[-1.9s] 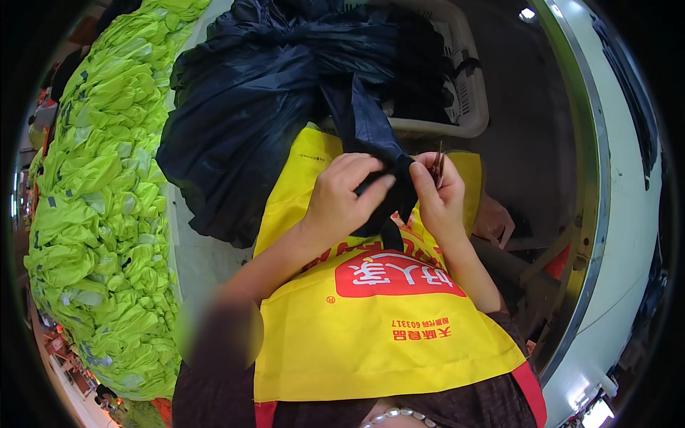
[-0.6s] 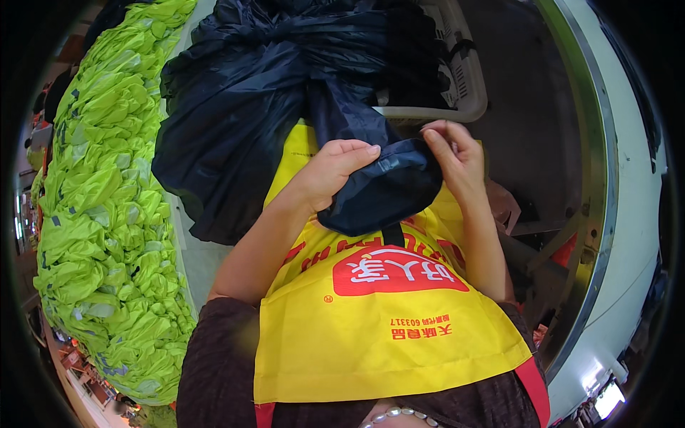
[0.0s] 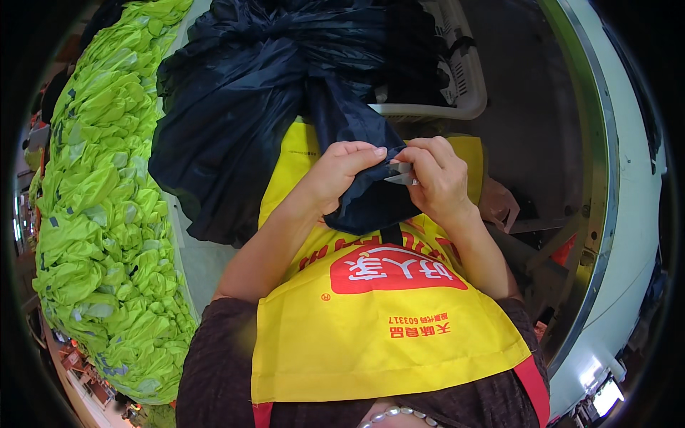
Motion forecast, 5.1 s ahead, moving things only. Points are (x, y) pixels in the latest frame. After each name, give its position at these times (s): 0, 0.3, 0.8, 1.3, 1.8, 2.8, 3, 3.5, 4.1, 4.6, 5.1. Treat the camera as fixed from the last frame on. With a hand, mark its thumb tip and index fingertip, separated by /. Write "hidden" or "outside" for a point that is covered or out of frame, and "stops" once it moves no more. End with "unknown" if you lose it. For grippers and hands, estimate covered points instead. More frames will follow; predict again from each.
small metal thread snips: (405, 173) (425, 202) (439, 89) (404, 23) (446, 29) (470, 178) (484, 169) (470, 173) (451, 150) (407, 180) (438, 186)
navy fabric garment piece: (369, 182) (372, 176) (237, 186) (235, 181) hidden hidden hidden hidden hidden hidden hidden
navy fabric garment piece: hidden hidden hidden (383, 29) (395, 32) (384, 149) (389, 155) (388, 150) (374, 180) (365, 189) (368, 185)
left hand: (381, 150)/(390, 158) (374, 147)/(381, 153) (202, 227)/(208, 212) (233, 210)/(230, 202) (227, 193)/(233, 190) (348, 135)/(371, 125) (333, 144)/(341, 141) (384, 209)/(381, 186) (353, 154)/(361, 156) (360, 157)/(370, 159) (356, 146)/(366, 152)
right hand: (408, 165)/(406, 159) (406, 203)/(407, 196) (426, 88)/(424, 96) (396, 26)/(402, 25) (429, 33)/(433, 35) (447, 182)/(446, 170) (462, 167)/(460, 163) (439, 171)/(442, 161) (428, 155)/(429, 152) (385, 173)/(387, 160) (406, 184)/(411, 178)

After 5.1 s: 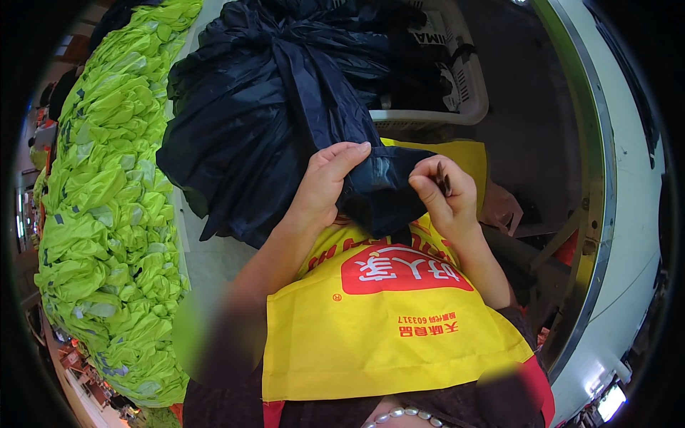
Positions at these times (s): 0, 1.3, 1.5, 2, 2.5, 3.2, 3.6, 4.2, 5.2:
small metal thread snips: (442, 182) (402, 164) (396, 160) (419, 141) (417, 120) (426, 127) (431, 130) hidden (406, 210)
navy fabric garment piece: (375, 182) (377, 188) (374, 186) (377, 179) (134, 168) hidden hidden hidden hidden
navy fabric garment piece: hidden hidden hidden hidden hidden hidden (380, 52) (440, 97) (370, 142)
left hand: (363, 145)/(373, 151) (378, 151)/(387, 143) (373, 147)/(383, 140) (373, 147)/(381, 139) (113, 201)/(107, 196) (161, 44)/(162, 39) (376, 55)/(373, 41) (304, 137)/(314, 100) (346, 98)/(356, 101)
right hand: (411, 180)/(416, 175) (406, 177)/(404, 152) (402, 173)/(398, 148) (420, 154)/(417, 130) (418, 126)/(412, 118) (416, 130)/(412, 131) (423, 127)/(417, 130) (445, 72)/(436, 69) (381, 223)/(383, 200)

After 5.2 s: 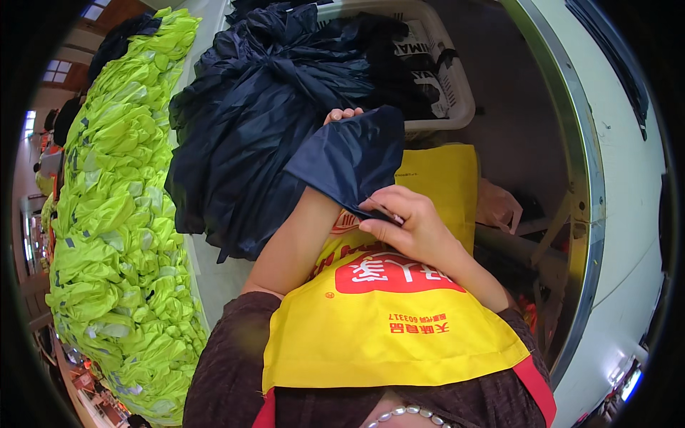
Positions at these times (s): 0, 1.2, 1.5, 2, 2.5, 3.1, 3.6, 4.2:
small metal thread snips: (390, 214) (426, 178) (452, 158) (455, 150) (469, 181) (433, 196) (444, 208) (418, 186)
navy fabric garment piece: (353, 155) (384, 187) (373, 182) (395, 194) (386, 202) (390, 209) (383, 197) (381, 200)
left hand: (330, 117)/(338, 119) (360, 171)/(354, 170) (332, 158)/(327, 168) (383, 186)/(383, 163) (387, 190)/(398, 190) (401, 188)/(396, 195) (387, 171)/(391, 180) (385, 167)/(394, 178)
right hand: (367, 228)/(368, 207) (409, 191)/(412, 175) (435, 168)/(431, 166) (438, 160)/(429, 162) (431, 183)/(438, 161) (413, 191)/(424, 186) (419, 202)/(422, 201) (423, 198)/(425, 177)

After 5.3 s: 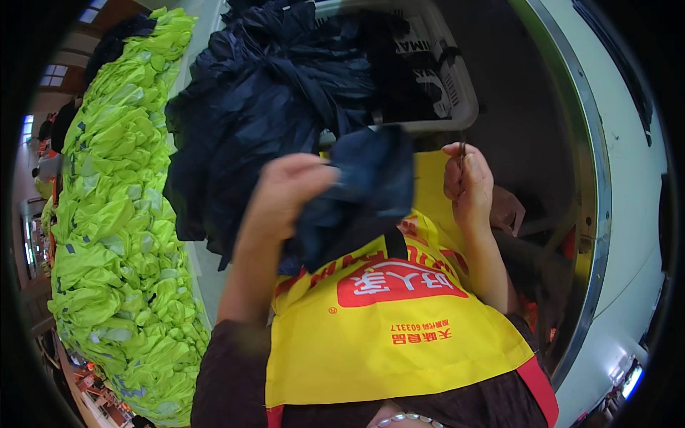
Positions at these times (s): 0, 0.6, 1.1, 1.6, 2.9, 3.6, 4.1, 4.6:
small metal thread snips: (461, 153) (439, 140) (452, 145) (448, 128) (431, 129) (442, 135) (422, 172) (411, 164)
navy fabric garment piece: hidden hidden (342, 41) (307, 29) (354, 73) (352, 129) (343, 124) (349, 148)
left hand: (304, 174)/(305, 167) (135, 227)/(133, 228) (343, 51)/(335, 37) (261, 66)/(259, 72) (299, 93)/(307, 89) (387, 174)/(357, 139) (352, 161)/(349, 142) (341, 183)/(350, 169)
right hand: (465, 154)/(444, 149) (434, 144)/(434, 142) (445, 144)/(448, 140) (441, 126)/(438, 127) (433, 119)/(425, 119) (418, 145)/(426, 144) (394, 178)/(409, 142) (396, 173)/(388, 159)

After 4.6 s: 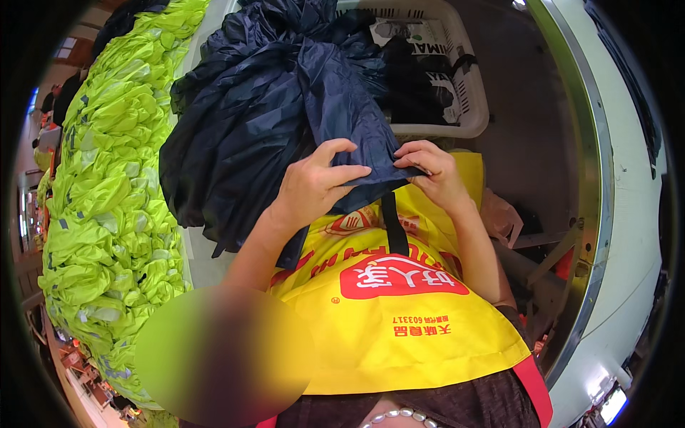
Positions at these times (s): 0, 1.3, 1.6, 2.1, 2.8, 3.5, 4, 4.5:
small metal thread snips: (422, 169) (425, 130) (453, 140) (451, 154) (449, 150) (440, 121) (462, 187) (491, 192)
navy fabric garment piece: (359, 144) (161, 46) (219, 52) (219, 52) (219, 52) hidden hidden hidden
navy fabric garment piece: hidden hidden hidden (360, 65) (349, 62) (435, 76) (369, 188) (393, 204)
left hand: (350, 181)/(361, 168) (138, 79)/(137, 79) (155, 101)/(157, 104) (345, 59)/(341, 56) (343, 65)/(328, 51) (361, 163)/(363, 136) (365, 132)/(361, 128) (355, 151)/(367, 143)
right hand: (405, 176)/(399, 161) (400, 131)/(395, 128) (438, 141)/(434, 140) (443, 151)/(444, 148) (439, 147)/(439, 144) (423, 103)/(425, 105) (450, 182)/(447, 165) (465, 199)/(462, 190)

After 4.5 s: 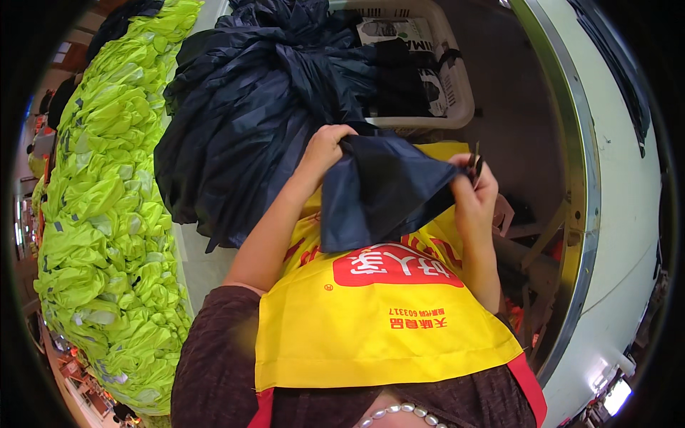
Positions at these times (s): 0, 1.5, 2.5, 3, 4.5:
small metal thread snips: (474, 168) (440, 171) (430, 174) (435, 182) (422, 179)
navy fabric garment piece: (380, 187) (375, 202) (380, 215) (384, 214) (387, 216)
left hand: (342, 140)/(353, 132) (374, 158)/(380, 162) (389, 179)/(395, 180) (381, 168)/(395, 175) (388, 164)/(405, 176)
right hand: (449, 176)/(445, 168) (415, 186)/(414, 182) (413, 180)/(417, 176) (439, 195)/(441, 161) (433, 193)/(434, 165)

